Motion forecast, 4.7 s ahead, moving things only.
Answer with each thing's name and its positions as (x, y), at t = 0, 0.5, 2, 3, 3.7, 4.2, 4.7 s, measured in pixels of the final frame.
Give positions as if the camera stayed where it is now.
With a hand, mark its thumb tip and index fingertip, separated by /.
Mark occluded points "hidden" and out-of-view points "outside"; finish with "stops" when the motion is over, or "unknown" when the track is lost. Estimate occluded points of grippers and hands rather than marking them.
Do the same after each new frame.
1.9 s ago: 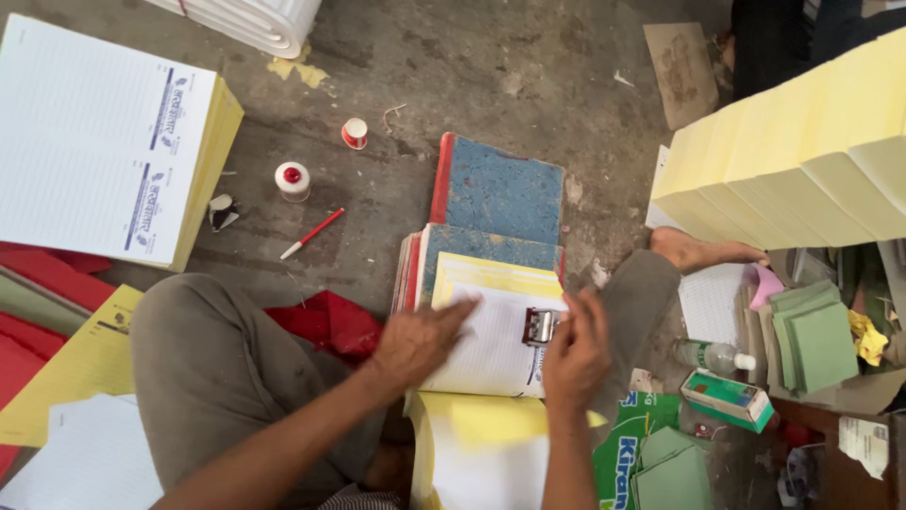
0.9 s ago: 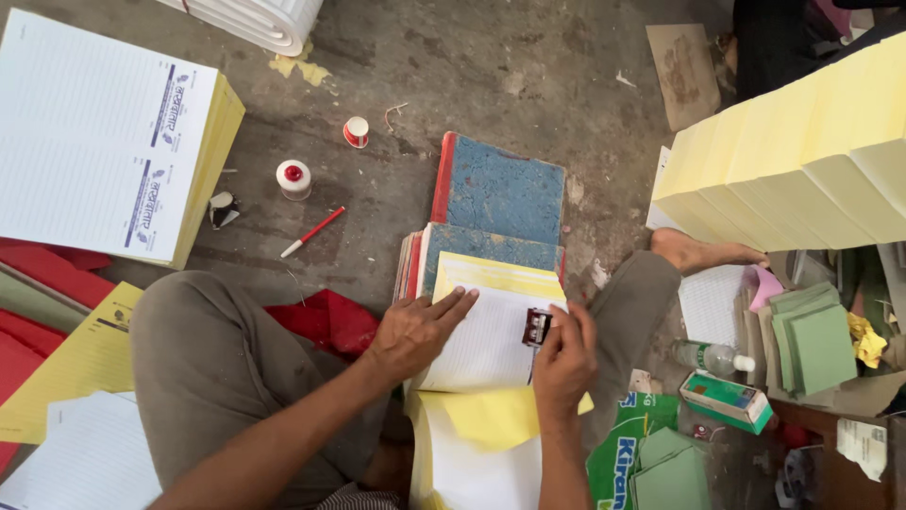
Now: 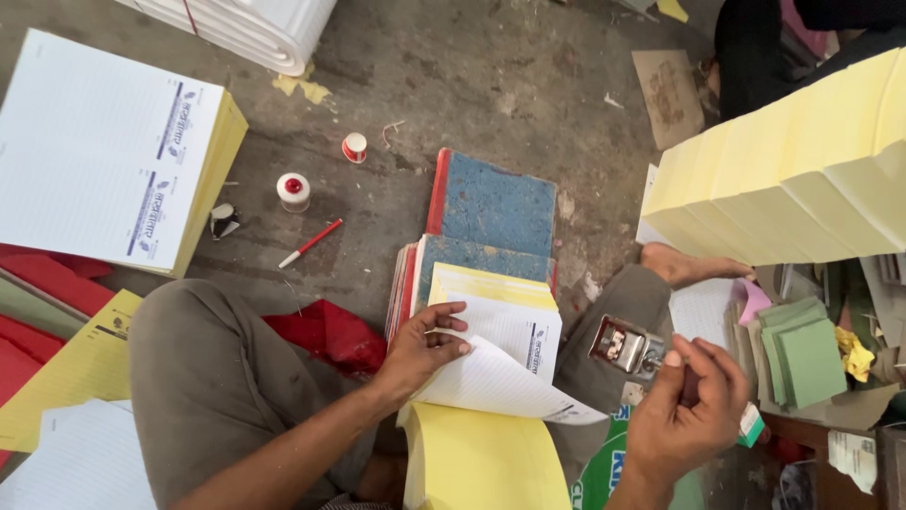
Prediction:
metal numbering stamp with dark red knob: (637, 353) (644, 370) (566, 327) (529, 359) (547, 367) stops
left hand: (464, 352)/(462, 313) (452, 326)/(452, 319) (457, 358)/(470, 339) (445, 314)/(435, 277) (450, 303)/(445, 273) (478, 291)/(459, 304) (490, 306)/(476, 316)
right hand: (677, 351)/(678, 342) (689, 375)/(699, 364) (594, 316)/(596, 299) (550, 347)/(552, 332) (455, 373)/(472, 329) (454, 375)/(453, 357) (458, 382)/(464, 383)

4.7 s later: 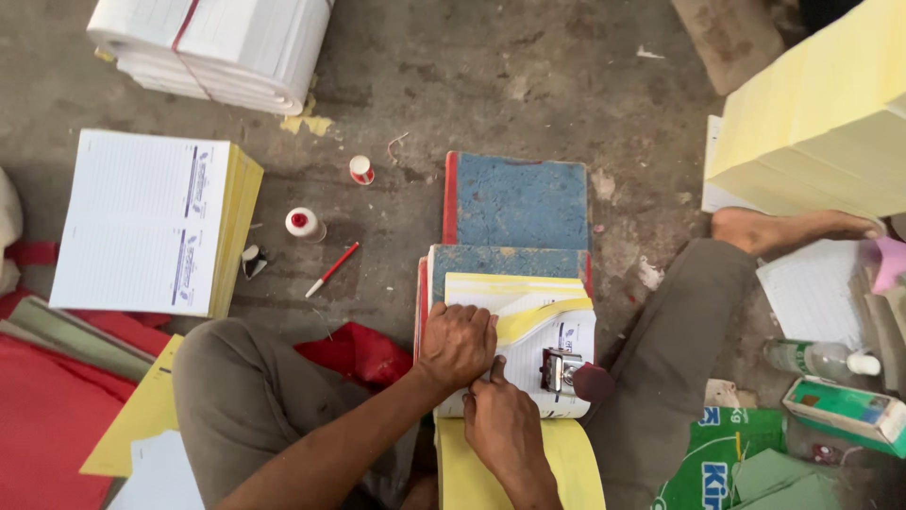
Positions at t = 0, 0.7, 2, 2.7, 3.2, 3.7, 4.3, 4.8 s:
metal numbering stamp with dark red knob: (571, 374) (549, 386) (564, 334) (557, 326) (552, 333) (554, 330) (552, 333) (550, 326)
pad of white and yellow printed sheets: (512, 404) (499, 416) (480, 404) stops
left hand: (492, 322)/(482, 333) (447, 327)/(440, 321) (474, 461)/(498, 443) (447, 364)/(466, 340) (440, 356)/(461, 326) (487, 460)/(515, 426) (472, 396)/(492, 376) (462, 374)/(482, 355)
right hand: (472, 401)/(479, 402) (550, 376)/(572, 344) (579, 314)/(580, 301) (577, 314)/(579, 296) (569, 314)/(568, 298) (570, 311)/(570, 295) (567, 321)/(565, 303) (569, 313)/(565, 297)

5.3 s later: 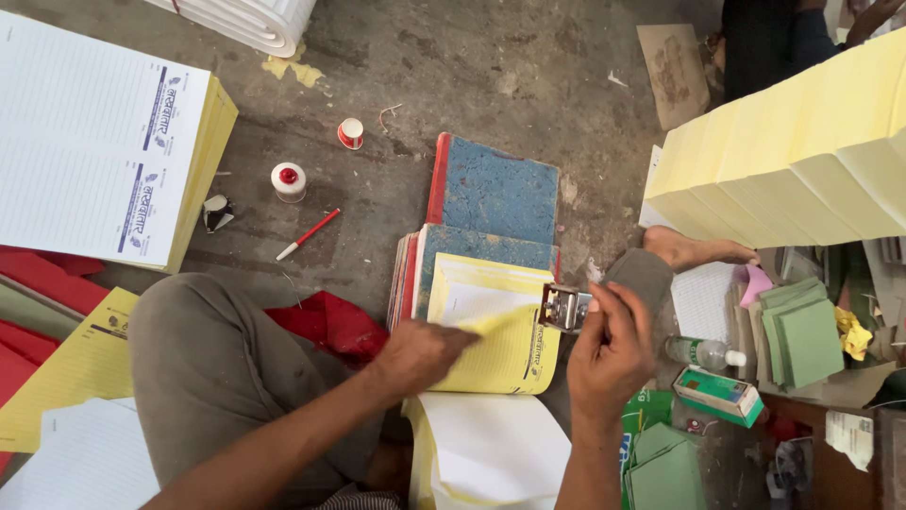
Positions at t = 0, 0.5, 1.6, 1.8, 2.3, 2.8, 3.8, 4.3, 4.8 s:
metal numbering stamp with dark red knob: (568, 309) (573, 310) (550, 323) (553, 325) (564, 321) (562, 313) (570, 315) (573, 307) (554, 325)
left hand: (462, 353)/(484, 336) (473, 366)/(495, 350) (474, 367)/(494, 333) (451, 335)/(479, 309) (458, 329)/(481, 309) (454, 337)/(478, 317) (462, 355)/(488, 336) (446, 325)/(471, 298) (468, 342)/(477, 311)
right hand: (598, 302)/(597, 287) (605, 306)/(602, 290) (574, 305)/(574, 286) (575, 313)/(572, 295) (588, 314)/(588, 291) (589, 307)/(587, 288) (603, 311)/(598, 291) (605, 307)/(603, 290) (574, 307)/(573, 287)

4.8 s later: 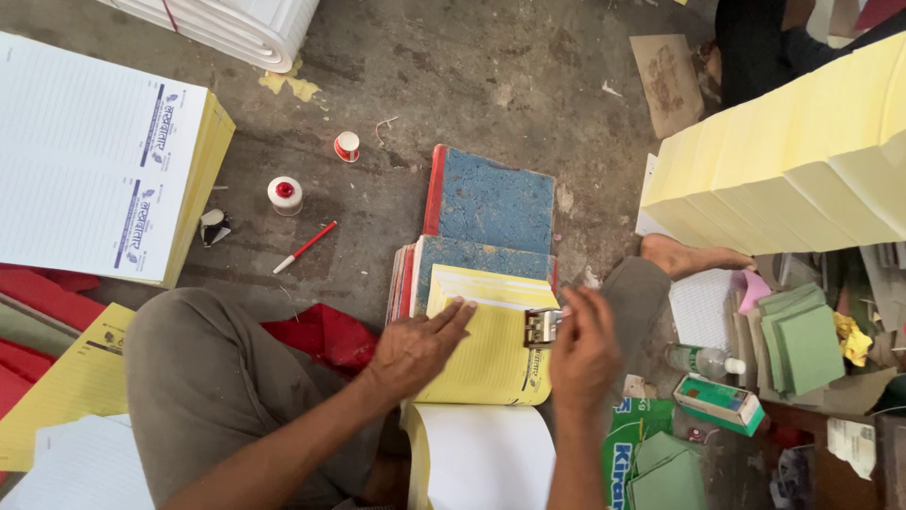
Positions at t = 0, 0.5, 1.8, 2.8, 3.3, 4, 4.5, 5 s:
left hand: (461, 345)/(470, 314) (456, 346)/(477, 310) (465, 401)/(494, 372) (471, 403)/(496, 373) (469, 383)/(489, 347) (444, 324)/(472, 300) (447, 330)/(473, 309) (446, 336)/(475, 311)

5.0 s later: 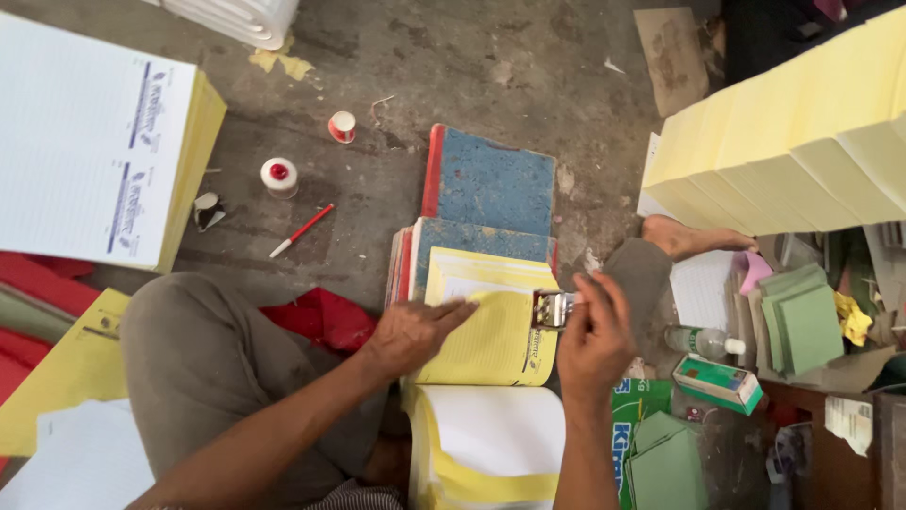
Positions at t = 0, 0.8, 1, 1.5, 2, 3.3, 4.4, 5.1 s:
metal numbering stamp with dark red knob: (556, 309) (546, 323) (567, 310) (564, 309) (567, 306) (549, 318) (568, 306) (542, 326)
left hand: (451, 328)/(480, 303) (459, 338)/(486, 306) (457, 346)/(489, 326) (459, 355)/(487, 338) (465, 369)/(495, 348) (440, 320)/(471, 297) (464, 382)/(496, 360) (449, 322)/(471, 297)
right hand: (584, 304)/(580, 285) (572, 308)/(566, 287) (596, 308)/(596, 290) (599, 309)/(593, 289) (600, 306)/(594, 286) (573, 306)/(566, 288) (602, 310)/(598, 291) (570, 303)/(563, 287)

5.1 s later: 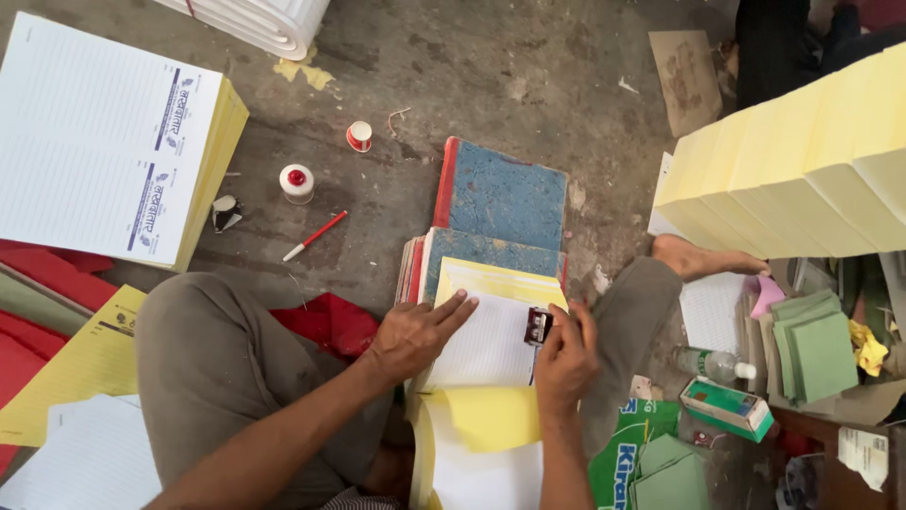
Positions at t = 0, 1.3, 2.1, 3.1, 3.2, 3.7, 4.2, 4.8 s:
metal numbering stamp with dark red knob: (542, 327) (551, 318) (567, 314) (564, 307) (555, 316) (553, 318) (551, 323) (546, 329)
left hand: (450, 324)/(472, 299) (477, 386)/(499, 350) (440, 332)/(470, 305) (462, 383)/(492, 358) (473, 376)/(493, 339) (475, 388)/(502, 348) (472, 362)/(488, 326) (452, 334)/(479, 303)
right hand: (570, 304)/(563, 289) (577, 306)/(572, 286) (599, 313)/(595, 295) (596, 308)/(592, 287) (585, 310)/(582, 290) (580, 308)/(578, 287) (580, 311)/(573, 290) (569, 314)/(562, 293)

